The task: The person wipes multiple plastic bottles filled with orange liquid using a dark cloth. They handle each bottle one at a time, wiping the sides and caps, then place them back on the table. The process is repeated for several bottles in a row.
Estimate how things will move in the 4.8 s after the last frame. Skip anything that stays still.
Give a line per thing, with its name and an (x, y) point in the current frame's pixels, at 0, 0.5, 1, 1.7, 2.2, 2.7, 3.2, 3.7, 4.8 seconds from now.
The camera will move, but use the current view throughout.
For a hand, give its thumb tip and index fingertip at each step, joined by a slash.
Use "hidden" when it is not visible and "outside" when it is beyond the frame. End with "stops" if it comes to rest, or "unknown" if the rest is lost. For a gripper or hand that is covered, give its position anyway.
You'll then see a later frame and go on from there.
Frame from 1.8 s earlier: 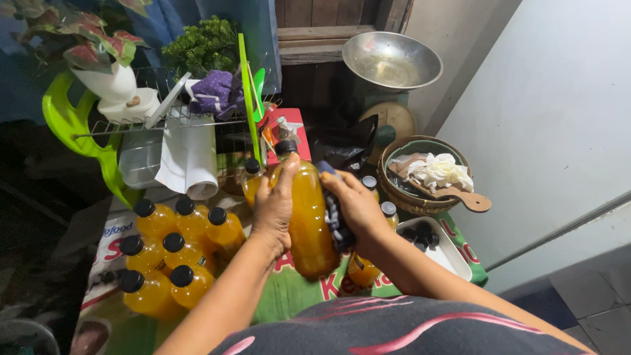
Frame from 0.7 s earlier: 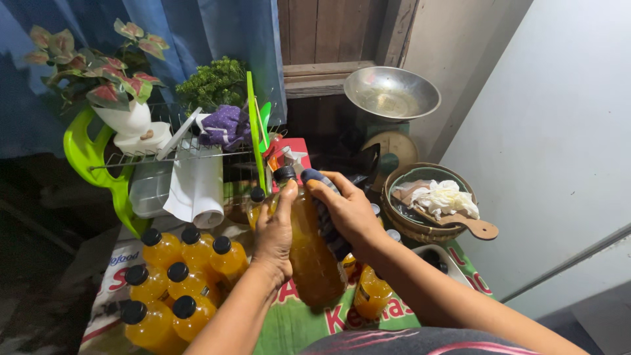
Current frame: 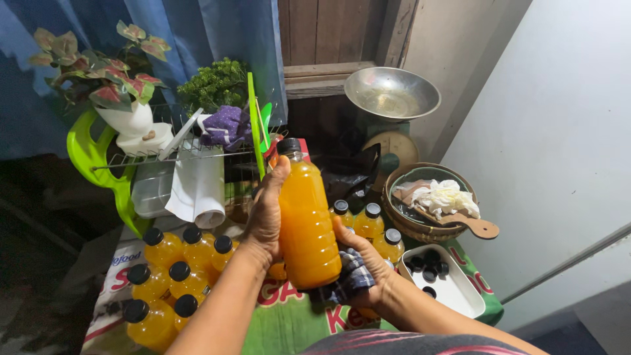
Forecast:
dark plaid cloth: (345, 280) (345, 234) (315, 205) (333, 231) (333, 208) (330, 218) (333, 205) (341, 254) (346, 248)
black-capped bottle of orange liquid: (307, 219) (300, 195) (297, 222) (304, 226) (310, 230) (303, 221) (308, 225) (298, 204) (299, 196)
left hand: (282, 161)/(306, 168) (317, 184)/(288, 166) (294, 188)/(311, 195) (295, 192)/(312, 199) (297, 194)/(313, 194) (288, 187)/(300, 182) (291, 189)/(307, 182) (281, 171)/(292, 167) (318, 187)/(298, 168)
right hand: (337, 219)/(308, 237) (329, 216)/(328, 195) (304, 202)/(307, 175) (323, 193)/(319, 186) (318, 171)/(312, 168) (318, 198)/(321, 178) (319, 168)/(311, 164) (327, 208)/(307, 223) (327, 229)/(325, 208)

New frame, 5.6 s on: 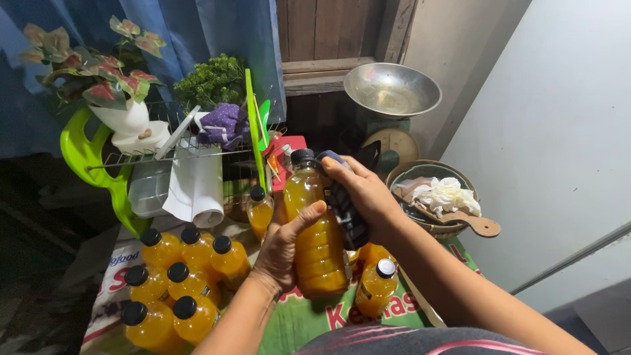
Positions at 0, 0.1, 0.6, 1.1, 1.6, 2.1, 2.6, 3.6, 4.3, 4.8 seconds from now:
dark plaid cloth: (345, 207) (346, 209) (339, 213) (353, 242) (344, 268) (359, 262) (345, 223) (344, 285) (342, 295) (325, 280)
black-capped bottle of orange liquid: (314, 227) (315, 227) (317, 233) (314, 219) (308, 193) (297, 208) (328, 248) (303, 274) (258, 283) (256, 288)
left hand: (318, 207)/(315, 186) (316, 206)/(319, 189) (315, 205)/(322, 193) (318, 190)/(316, 173) (332, 182)/(291, 154) (322, 202)/(292, 174) (353, 261)/(334, 216) (301, 286)/(293, 249) (277, 291)/(249, 263) (272, 268)/(243, 246)
right hand: (328, 162)/(318, 161) (333, 166)/(320, 172) (323, 190)/(327, 168) (336, 190)/(315, 201) (328, 225)/(305, 236) (352, 218)/(337, 238) (329, 214)/(329, 193) (314, 250)/(317, 244) (310, 263)/(310, 263) (316, 235)/(306, 245)

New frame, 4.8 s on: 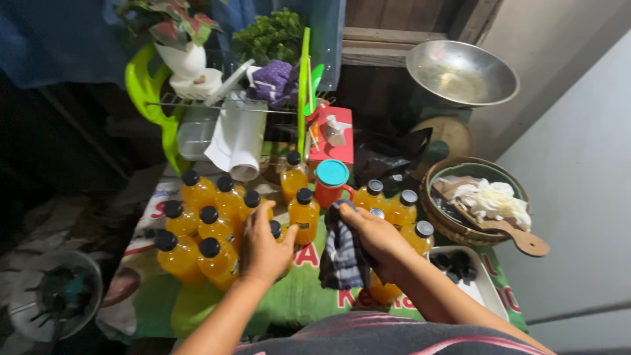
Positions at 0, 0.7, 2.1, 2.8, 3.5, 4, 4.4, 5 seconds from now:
dark plaid cloth: (344, 251) (232, 276) (169, 248) stops
black-capped bottle of orange liquid: (254, 206) (254, 206) (249, 210) (245, 200) (195, 198) stops
black-capped bottle of orange liquid: (219, 262) (219, 262) (219, 262) (219, 262) (211, 267) (203, 268) (199, 269) (198, 267)
left hand: (295, 228)/(272, 202) (248, 252)/(239, 233) (177, 250)/(177, 233) (172, 249)/(176, 232) (172, 249)/(175, 233) (175, 248)/(176, 230) (174, 248)/(175, 235) (177, 249)/(177, 231)
right hand: (344, 207)/(333, 215) (284, 249)/(270, 258) (257, 200)/(262, 185) (261, 189)/(258, 170) (211, 266)/(205, 240) (188, 261)/(218, 240) (201, 263)/(197, 244) (255, 213)/(267, 201)

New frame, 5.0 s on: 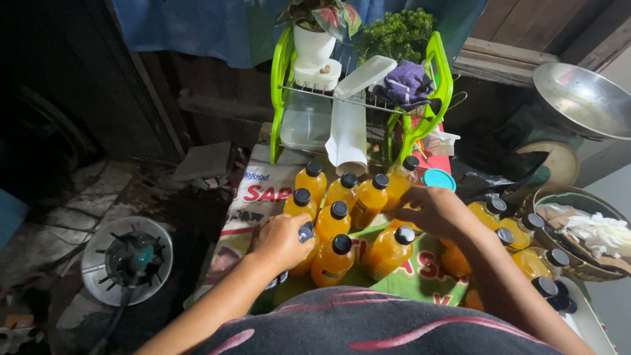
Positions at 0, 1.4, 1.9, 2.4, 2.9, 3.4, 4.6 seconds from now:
dark plaid cloth: (305, 235) (305, 233) (305, 235) (305, 236) (306, 235) (303, 236) (440, 244)
black-capped bottle of orange liquid: (388, 250) (378, 243) (369, 234) (368, 231) (364, 227) stops
left hand: (313, 241)/(310, 222) (310, 241)/(310, 223) (311, 240)/(310, 222) (312, 241)/(310, 223) (312, 242)/(311, 222) (311, 243)/(309, 222) (433, 202)/(452, 216)
right hand: (395, 216)/(399, 206) (389, 230)/(384, 217) (387, 219)/(377, 218) (375, 217)/(376, 207) (374, 216)/(365, 211) (398, 207)/(390, 188) (427, 239)/(419, 219)

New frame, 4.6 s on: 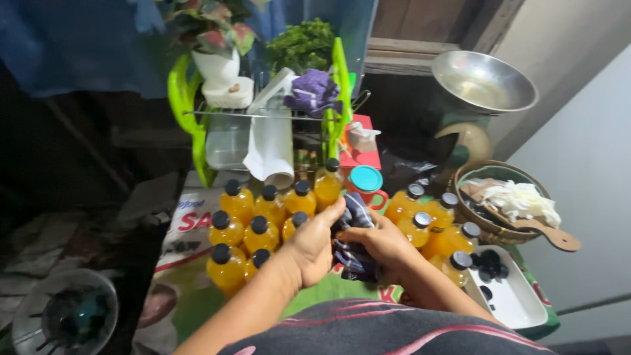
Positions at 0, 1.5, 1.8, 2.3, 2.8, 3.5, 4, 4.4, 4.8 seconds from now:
dark plaid cloth: (355, 237) (368, 213) (407, 186) (399, 160) (373, 198) (375, 183) (400, 160) (388, 186) (400, 168)
black-capped bottle of orange liquid: hidden (356, 217) (374, 212) (377, 190) (363, 180) (362, 179) (374, 188) (367, 181) (375, 196)
left hand: (341, 198)/(364, 209) (367, 230)/(359, 213) (379, 235)/(373, 192) (372, 160)/(394, 171) (356, 162)/(372, 181) (365, 159)/(373, 166) (369, 157)/(382, 180) (364, 155)/(373, 172) (372, 165)/(382, 186)
right hand: (341, 233)/(340, 217) (361, 209)/(364, 189) (392, 177)/(391, 163) (405, 127)/(415, 112) (369, 201)/(378, 165) (359, 191)/(389, 152) (391, 145)/(395, 143) (373, 183)/(391, 165) (394, 149)/(389, 158)

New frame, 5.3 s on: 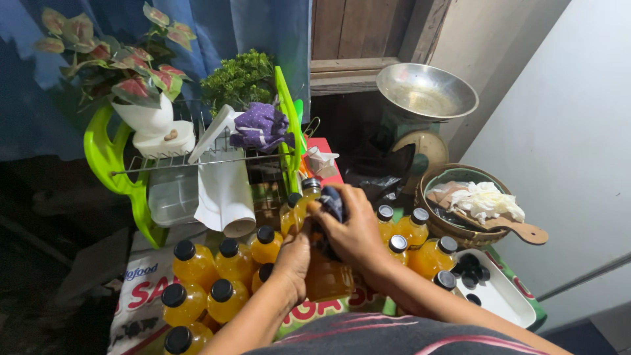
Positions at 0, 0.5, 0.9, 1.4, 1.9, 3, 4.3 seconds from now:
dark plaid cloth: (330, 212) (344, 252) (351, 271) (350, 251) (346, 212) (344, 263) (348, 219)
black-capped bottle of orange liquid: (322, 247) (316, 218) (328, 212) (316, 223) (320, 231) (316, 215) (317, 206)
left hand: (308, 212)/(320, 216) (310, 190)/(316, 192) (327, 187)/(326, 177) (333, 199)/(306, 191) (332, 201)/(326, 188) (330, 184)/(331, 179) (330, 182)/(323, 173)
right hand: (314, 208)/(330, 189) (336, 203)/(313, 222) (356, 208)/(325, 222) (337, 210)/(328, 216) (345, 163)/(325, 182) (336, 206)/(313, 223) (341, 188)/(339, 183)

